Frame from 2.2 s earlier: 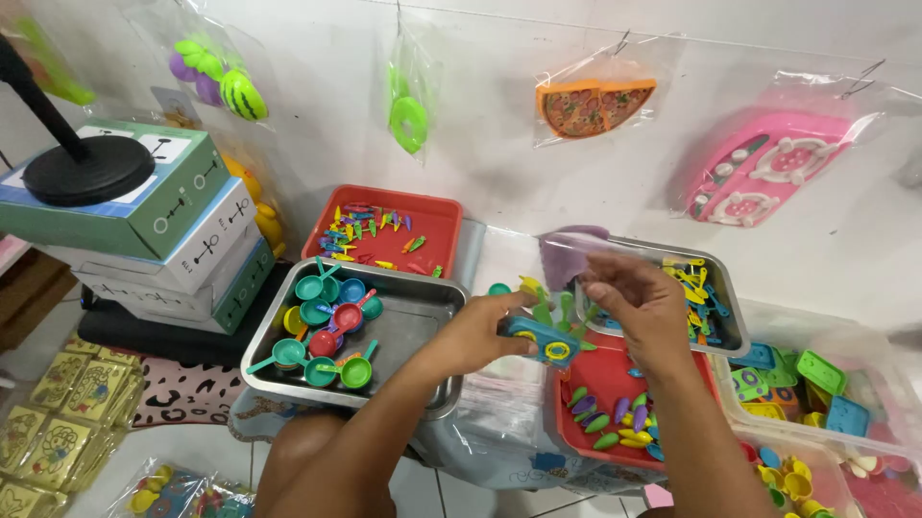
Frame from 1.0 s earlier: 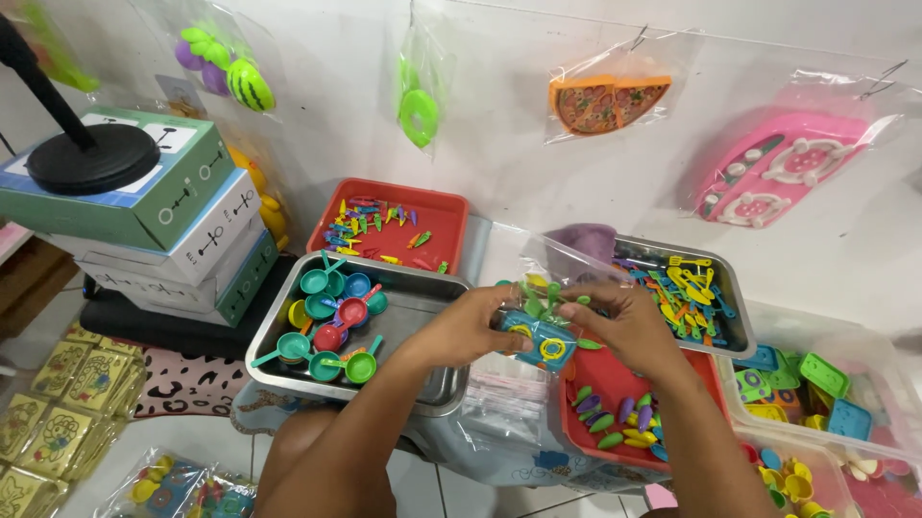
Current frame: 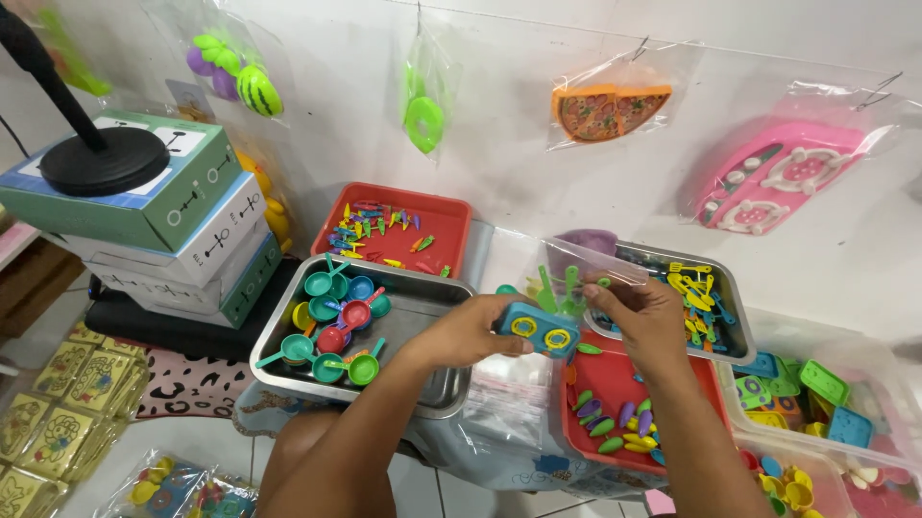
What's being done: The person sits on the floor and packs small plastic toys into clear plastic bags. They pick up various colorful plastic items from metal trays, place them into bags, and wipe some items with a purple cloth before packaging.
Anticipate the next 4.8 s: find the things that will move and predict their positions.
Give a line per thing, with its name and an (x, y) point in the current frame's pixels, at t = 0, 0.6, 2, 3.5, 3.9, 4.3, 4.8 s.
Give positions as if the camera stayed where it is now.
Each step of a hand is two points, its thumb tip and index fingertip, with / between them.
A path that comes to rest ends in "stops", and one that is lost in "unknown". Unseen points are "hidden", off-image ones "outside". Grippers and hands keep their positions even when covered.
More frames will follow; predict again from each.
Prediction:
clear plastic bag: (573, 288) (568, 312) (574, 327) (560, 323) (560, 324) (562, 318) (565, 280)
blue toy stove: (540, 331) (535, 352) (540, 355) (526, 352) (528, 354) (527, 345) (527, 313)
left hand: (528, 349)/(539, 318) (527, 364)/(535, 348) (527, 368)/(547, 350) (523, 366)/(544, 342) (517, 364)/(540, 345) (519, 359)/(537, 338) (524, 330)/(536, 293)
right hand: (585, 290)/(588, 275) (604, 296)/(616, 264) (594, 313)/(592, 300) (583, 323)/(578, 302) (557, 326)/(557, 320) (564, 317)/(567, 282) (622, 280)/(577, 303)

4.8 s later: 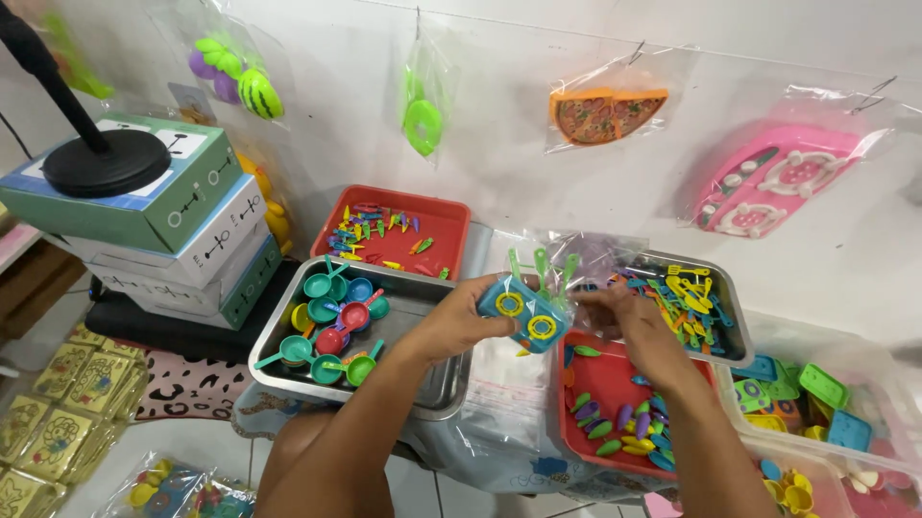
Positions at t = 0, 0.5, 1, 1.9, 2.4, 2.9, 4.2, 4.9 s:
clear plastic bag: (562, 281) (566, 295) (581, 294) (587, 293) (571, 294) (577, 280) (519, 303) (515, 300)
blue toy stove: (524, 314) (541, 335) (547, 331) (540, 338) (536, 327) (533, 321) (495, 371) (494, 365)
left hand: (522, 331)/(533, 294) (535, 354)/(549, 320) (540, 340)/(554, 306) (540, 357)/(551, 315) (540, 342)/(545, 308) (541, 330)/(545, 301) (510, 277)/(526, 267) (516, 275)/(527, 260)
right hand: (619, 281)/(575, 304) (588, 286)/(590, 263) (587, 298)/(592, 282) (607, 301)/(604, 283) (585, 305)/(568, 293) (612, 272)/(581, 261) (544, 350)/(538, 328) (502, 292)/(504, 294)

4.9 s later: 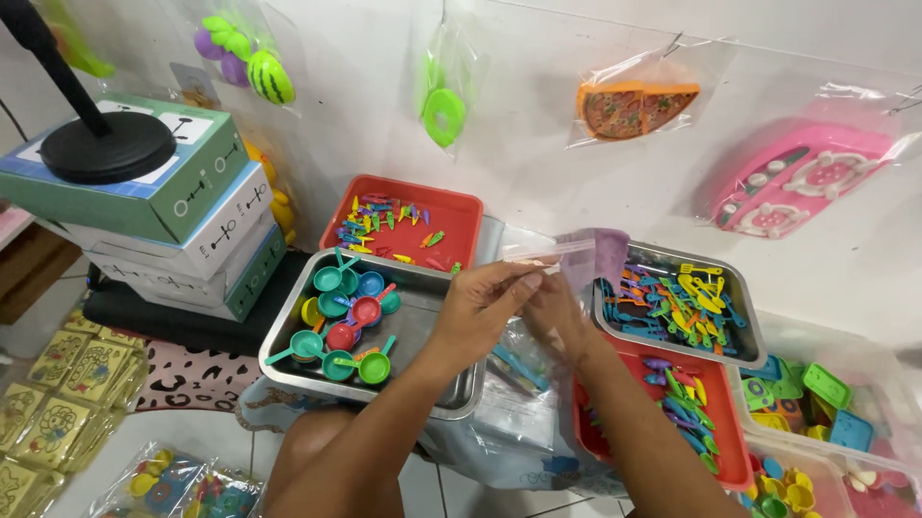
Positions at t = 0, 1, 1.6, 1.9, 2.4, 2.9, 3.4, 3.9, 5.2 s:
clear plastic bag: (540, 302) (539, 319) (560, 290) (560, 292) (559, 314) (562, 302) (550, 319) (558, 309) (574, 310)
blue toy stove: (517, 368) (519, 372) (527, 353) (535, 343) (544, 349) (536, 345) (520, 392) (532, 371) (546, 365)
yellow toy pot: hidden hidden (697, 246) (615, 445) (627, 439) (616, 431) (633, 303) (684, 275) (670, 298)
left hand: (542, 276)/(553, 261) (548, 271)/(557, 257) (582, 258)/(588, 240) (589, 253)/(588, 239) (579, 282)/(582, 269) (575, 281)/(579, 267) (576, 281)/(579, 260) (584, 285)/(578, 267) (594, 296)/(590, 277)
right hand: (514, 289)/(515, 290) (537, 313)/(535, 283) (708, 240)/(682, 219) (695, 241)/(686, 233) (616, 426)/(630, 408) (609, 425)/(605, 411) (631, 294)/(632, 276) (686, 269)/(704, 256) (656, 288)/(672, 280)

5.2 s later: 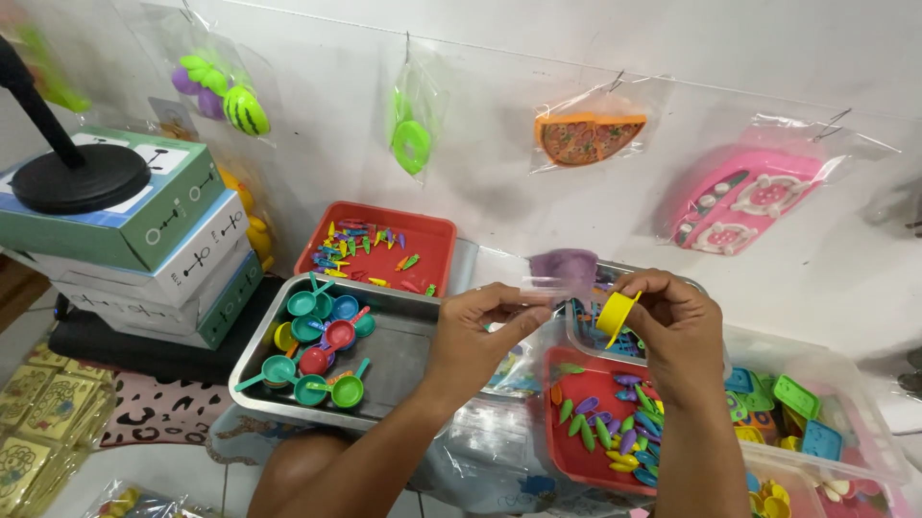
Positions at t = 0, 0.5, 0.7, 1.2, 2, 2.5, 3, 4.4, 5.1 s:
clear plastic bag: (533, 328) (531, 332) (531, 335) (537, 333) (523, 317) (566, 300) (457, 204) (597, 307) (579, 294)
blue toy stove: (507, 383) (503, 385) (503, 386) (508, 385) (498, 377) (541, 369) (455, 291) (522, 363) (521, 373)
yellow toy pot: (617, 314) (614, 301) (604, 292) (567, 310) (514, 302) (511, 349) (429, 263) (519, 345) (520, 339)
teal toy pan: hidden hidden hidden hidden hidden hidden (478, 319) (661, 296) (567, 307)
left hand: (550, 315)/(547, 297) (548, 330)/(553, 311) (552, 328)/(555, 311) (556, 336)/(558, 316) (538, 308)/(537, 274) (542, 387)/(548, 326) (460, 273)/(458, 244) (531, 368)/(542, 338) (536, 361)/(543, 329)
right hand: (612, 305)/(628, 297) (616, 293)/(633, 287) (610, 290)/(638, 283) (571, 307)/(589, 309) (562, 316)/(561, 305) (616, 287)/(619, 287) (517, 315)/(512, 301) (693, 290)/(695, 276) (650, 280)/(706, 216)

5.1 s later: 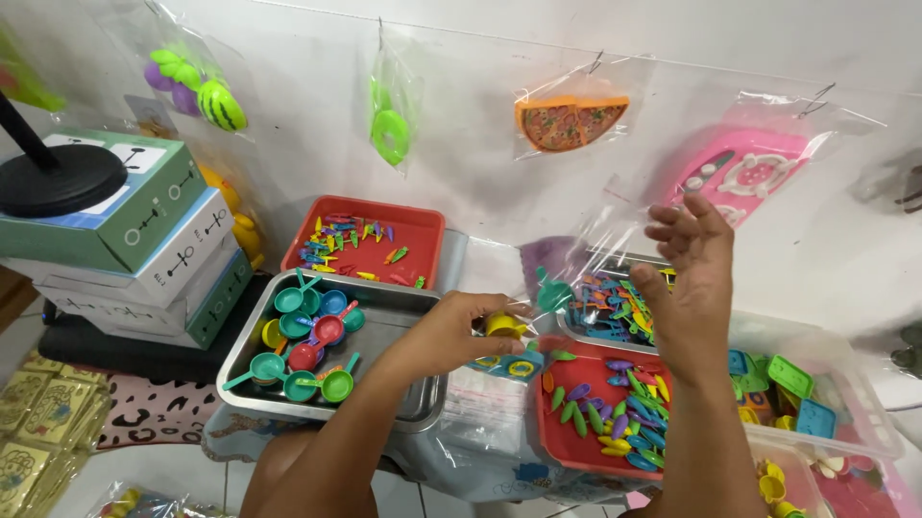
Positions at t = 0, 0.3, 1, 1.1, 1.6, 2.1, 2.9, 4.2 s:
clear plastic bag: (565, 281) (552, 276) (547, 255) (545, 240) (479, 207) (471, 198) (503, 227) (580, 333)
blue toy stove: (509, 363) (504, 357) (497, 350) (501, 346) (476, 300) (464, 303) (485, 320) hidden
yellow toy pot: (503, 328) (497, 321) (492, 309) (490, 301) (454, 276) (445, 273) (469, 289) hidden
teal toy pan: (553, 295) (542, 285) (532, 322) (534, 314) (497, 278) (489, 278) (511, 298) (540, 376)
purple toy eggplants: (490, 336) (490, 336) (490, 336) (490, 336) (490, 336) (490, 343) (540, 291) (643, 284)
left hand: (523, 350)/(530, 317) (518, 341)/(525, 305) (516, 329)/(519, 295) (514, 321)/(517, 286) (479, 267)/(486, 248) (472, 265)/(479, 246) (493, 283)/(502, 264) (537, 372)/(555, 356)
right hand: (633, 265)/(690, 197) (602, 264)/(607, 238) (551, 283)/(551, 258) (537, 295)/(538, 266) (558, 267)/(532, 257) (503, 340)/(504, 332) (550, 296)/(546, 282) (647, 291)/(663, 268)

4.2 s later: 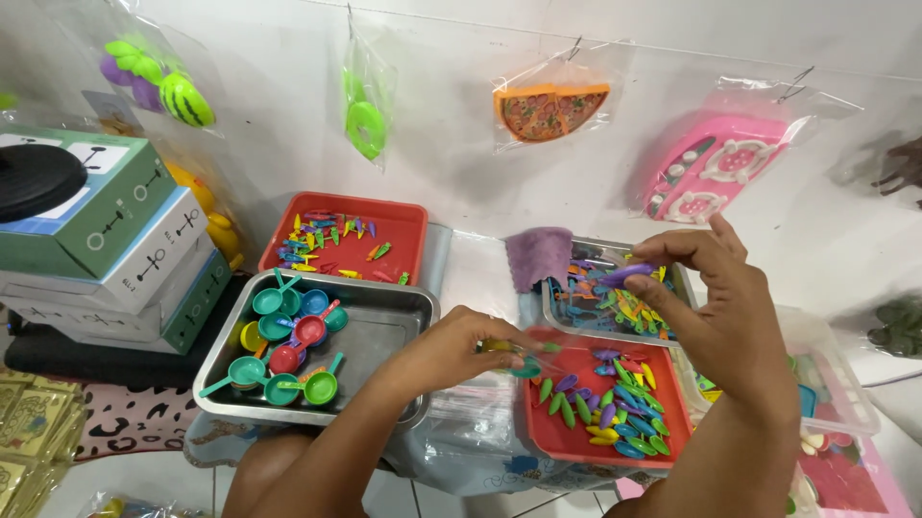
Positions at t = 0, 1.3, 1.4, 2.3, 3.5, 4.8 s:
clear plastic bag: (565, 324) (515, 289) (513, 289) (466, 280) (512, 290) (503, 293)
blue toy stove: hidden (490, 330) (496, 322) (455, 328) hidden hidden
yellow toy pot: hidden (482, 299) (486, 302) (435, 323) hidden (464, 346)
teal toy pan: (526, 368) (519, 309) (524, 307) (473, 321) hidden hidden
purple toy eggplants: (625, 273) (504, 287) (498, 291) (433, 310) hidden hidden
yellow toy corn cobs: (467, 352) (467, 352) (467, 352) (467, 352) (582, 279) (514, 285)
left hand: (524, 364)/(541, 347) (499, 297)/(502, 267) (491, 284)/(499, 265) (452, 248)/(456, 246) (520, 285)/(525, 278) (500, 282)/(509, 273)
right hand: (631, 280)/(646, 256) (545, 256)/(545, 250) (541, 260)/(541, 252) (506, 342)/(510, 299) (584, 290)/(601, 268) (542, 291)/(572, 231)

